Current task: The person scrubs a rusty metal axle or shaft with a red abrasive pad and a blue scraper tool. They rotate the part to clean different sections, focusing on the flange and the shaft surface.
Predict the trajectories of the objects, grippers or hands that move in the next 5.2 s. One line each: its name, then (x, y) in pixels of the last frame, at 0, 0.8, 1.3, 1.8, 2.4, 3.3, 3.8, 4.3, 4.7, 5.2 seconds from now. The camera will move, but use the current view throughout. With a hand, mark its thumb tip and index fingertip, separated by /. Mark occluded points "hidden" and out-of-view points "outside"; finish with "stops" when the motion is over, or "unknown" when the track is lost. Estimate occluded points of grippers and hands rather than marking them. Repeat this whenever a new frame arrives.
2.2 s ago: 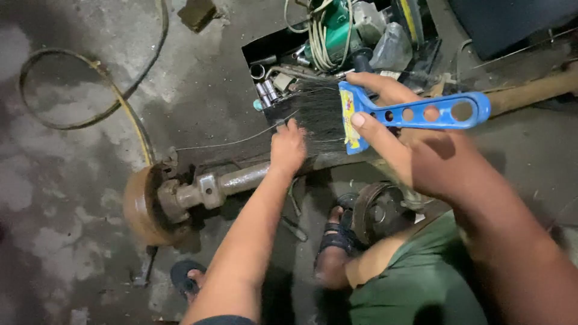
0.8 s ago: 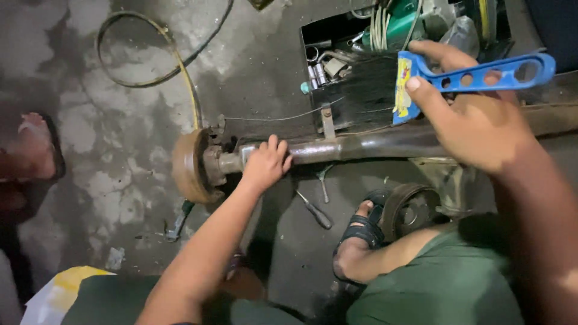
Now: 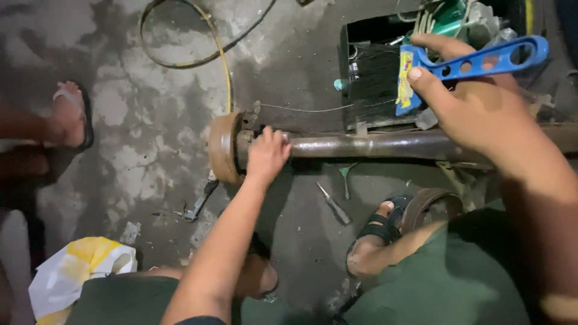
blue-handled brush with black bristles: (433, 72) (380, 84) (374, 87) (390, 91) (389, 99) (345, 171) (312, 174) (347, 168) (355, 160) (357, 152)
red abrasive pad: hidden hidden hidden hidden hidden (273, 166) (266, 148) (272, 150) (277, 151) (283, 152)
left hand: (288, 145)/(277, 142) (302, 140)/(289, 136) (310, 139)/(297, 133) (313, 141)/(303, 135) (299, 128)/(286, 126) (282, 166)/(266, 162) (274, 149)/(264, 148) (306, 147)/(295, 142) (315, 156)/(304, 151) (290, 152)/(275, 146)
right hand: (415, 73)/(414, 39) (369, 86)/(369, 53) (370, 87)/(368, 54) (374, 94)/(375, 58) (371, 101)/(374, 69) (343, 175)/(325, 147) (315, 188)/(304, 164) (342, 178)/(346, 166) (350, 168)/(355, 158) (357, 164)/(366, 159)

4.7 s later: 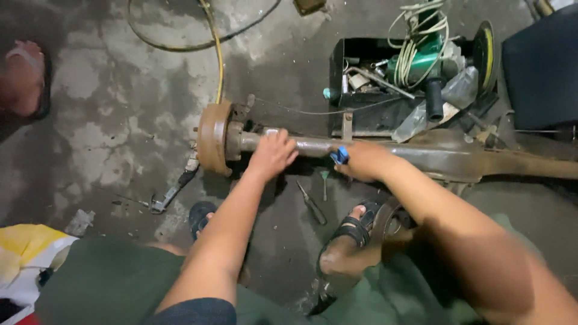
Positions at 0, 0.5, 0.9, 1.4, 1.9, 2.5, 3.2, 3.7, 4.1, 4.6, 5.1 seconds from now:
blue-handled brush with black bristles: (340, 157) (341, 151) (308, 138) (308, 180) (325, 148) (315, 140) (324, 137) (336, 142) (343, 146) (345, 151) (343, 152)
red abrasive pad: (260, 144) (265, 146) (234, 147) (186, 149) (213, 131) hidden hidden hidden hidden hidden hidden
left hand: (297, 153)/(287, 147) (273, 147)/(258, 140) (235, 170)/(221, 164) (198, 149)/(183, 147) (219, 132)/(206, 124) (230, 102)/(217, 100) (244, 112)/(243, 111) (243, 144)/(246, 136) (243, 125)/(243, 120) (244, 112)/(239, 111) (241, 139)/(241, 137)
right hand: (335, 164)/(338, 156) (341, 161)/(348, 158) (308, 154)/(310, 137) (307, 191)/(297, 157) (323, 157)/(320, 136) (315, 150)/(311, 132) (324, 147)/(318, 130) (344, 153)/(331, 133) (349, 156)/(338, 135) (351, 158)/(341, 140) (349, 155)/(341, 142)

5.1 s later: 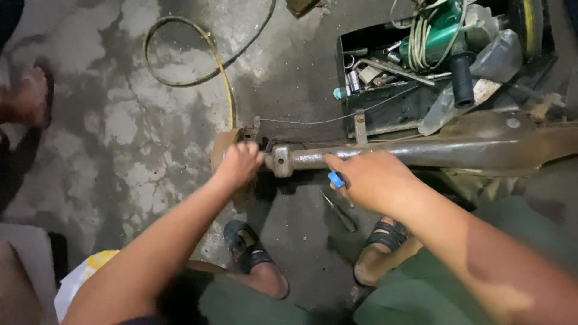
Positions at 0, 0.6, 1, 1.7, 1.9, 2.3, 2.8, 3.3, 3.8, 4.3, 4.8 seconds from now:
blue-handled brush with black bristles: (336, 179) (328, 189) (316, 197) (321, 185) (326, 180) (320, 185) (317, 196) (310, 196) (308, 179) (258, 155) (274, 198)
red abrasive pad: hidden hidden (201, 171) (220, 148) (220, 140) (219, 153) (221, 163) (226, 177) (223, 162) (221, 150) (232, 147)
left hand: (254, 162)/(254, 159) (242, 188)/(231, 177) (215, 171)/(202, 171) (226, 143)/(213, 146) (227, 138)/(216, 140) (227, 149)/(214, 150) (231, 163)/(215, 160) (235, 177)/(218, 171) (234, 134)/(222, 134) (228, 150)/(211, 144) (237, 146)/(223, 142)
right hand: (341, 183)/(335, 166) (337, 198)/(327, 177) (322, 211)/(310, 184) (320, 200)/(314, 176) (323, 195)/(319, 171) (317, 201)/(311, 176) (313, 211)/(309, 185) (311, 210)/(307, 188) (306, 192)/(303, 169) (250, 159)/(253, 136) (271, 204)/(267, 191)

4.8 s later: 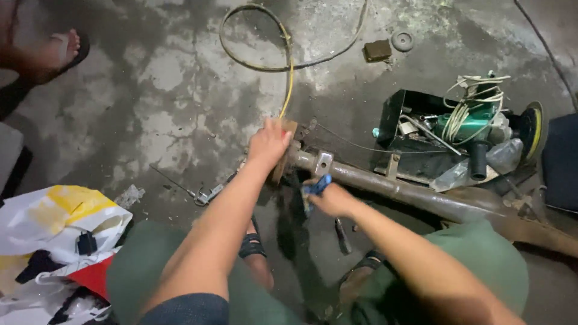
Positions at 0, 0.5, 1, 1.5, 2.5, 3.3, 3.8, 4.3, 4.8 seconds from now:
blue-handled brush with black bristles: (311, 190) (301, 177) (331, 159) (362, 193) (391, 207) (378, 208) (378, 210) (379, 211) (362, 212)
red abrasive pad: (284, 134) (262, 127) (285, 143) hidden hidden (280, 136) (269, 143) (268, 142) (269, 147)
left hand: (291, 134)/(278, 126) (270, 127)/(258, 131) (285, 162)/(277, 152) (298, 130)/(287, 123) (300, 127)/(290, 122) (290, 139)/(273, 132) (276, 151)/(264, 136) (276, 148)/(258, 137) (278, 156)/(261, 135)
right hand: (308, 195)/(305, 183) (302, 188)/(297, 165) (326, 167)/(325, 150) (359, 202)/(356, 185) (402, 212)/(387, 192) (388, 216)/(373, 192) (390, 217)/(374, 194) (387, 219)/(375, 197) (371, 217)/(359, 199)

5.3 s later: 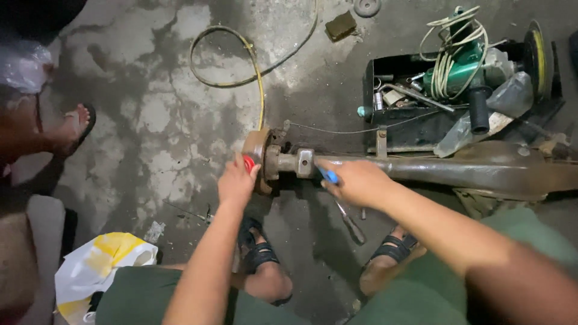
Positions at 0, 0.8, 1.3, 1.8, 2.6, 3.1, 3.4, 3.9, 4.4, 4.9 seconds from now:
blue-handled brush with black bristles: (326, 174) (297, 208) (311, 181) (308, 181) (321, 181) (330, 181) (330, 188) (319, 186) (321, 172) (303, 176)
red abrasive pad: (248, 162) (241, 204) (254, 191) (249, 183) (268, 134) (262, 158) (264, 134) (255, 159) (260, 124) (252, 144)
left hand: (259, 166)/(236, 155) (248, 201)/(236, 205) (269, 194)/(244, 190) (262, 181)/(239, 182) (274, 139)/(259, 133) (272, 176)/(262, 156) (270, 137)/(257, 134) (261, 164)/(244, 155) (267, 124)/(253, 129) (262, 148)/(243, 145)
right hand: (324, 184)/(318, 163) (295, 216)/(304, 213) (306, 190)/(318, 183) (303, 190)/(317, 183) (315, 190)/(316, 171) (325, 190)/(324, 172) (328, 197)/(324, 178) (316, 195)/(315, 177) (313, 178)/(312, 160) (300, 187)/(296, 176)

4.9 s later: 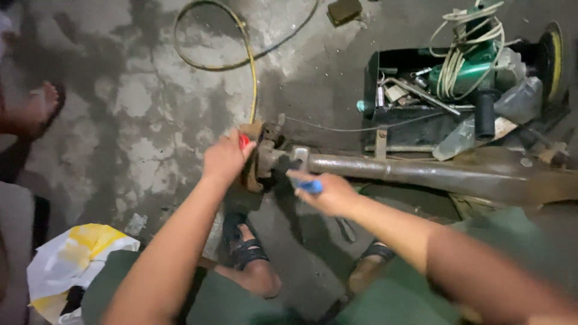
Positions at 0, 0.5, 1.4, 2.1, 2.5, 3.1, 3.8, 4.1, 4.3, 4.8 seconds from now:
blue-handled brush with black bristles: (300, 181) (297, 148) (319, 216) (328, 221) (328, 218) (330, 216) (331, 197) (342, 186) (352, 192) (412, 195)
red abrasive pad: (244, 140) (242, 127) (235, 139) (237, 138) (238, 139) (251, 123) (243, 163) (250, 176) (276, 176) (307, 160)
left hand: (255, 145)/(234, 141) (250, 128)/(232, 126) (244, 141)/(225, 140) (244, 146)/(227, 135) (245, 145)/(228, 138) (259, 124)/(240, 125) (254, 168)/(231, 152) (259, 182)/(237, 170) (283, 183)/(266, 167) (317, 167)/(299, 154)
right hand: (296, 194)/(292, 180) (295, 151)/(298, 126) (328, 224)/(317, 208) (335, 227)/(324, 211) (334, 226)/(324, 210) (338, 221)/(328, 207) (329, 209)/(320, 186) (338, 193)/(334, 168) (349, 199)/(344, 175) (408, 211)/(409, 184)

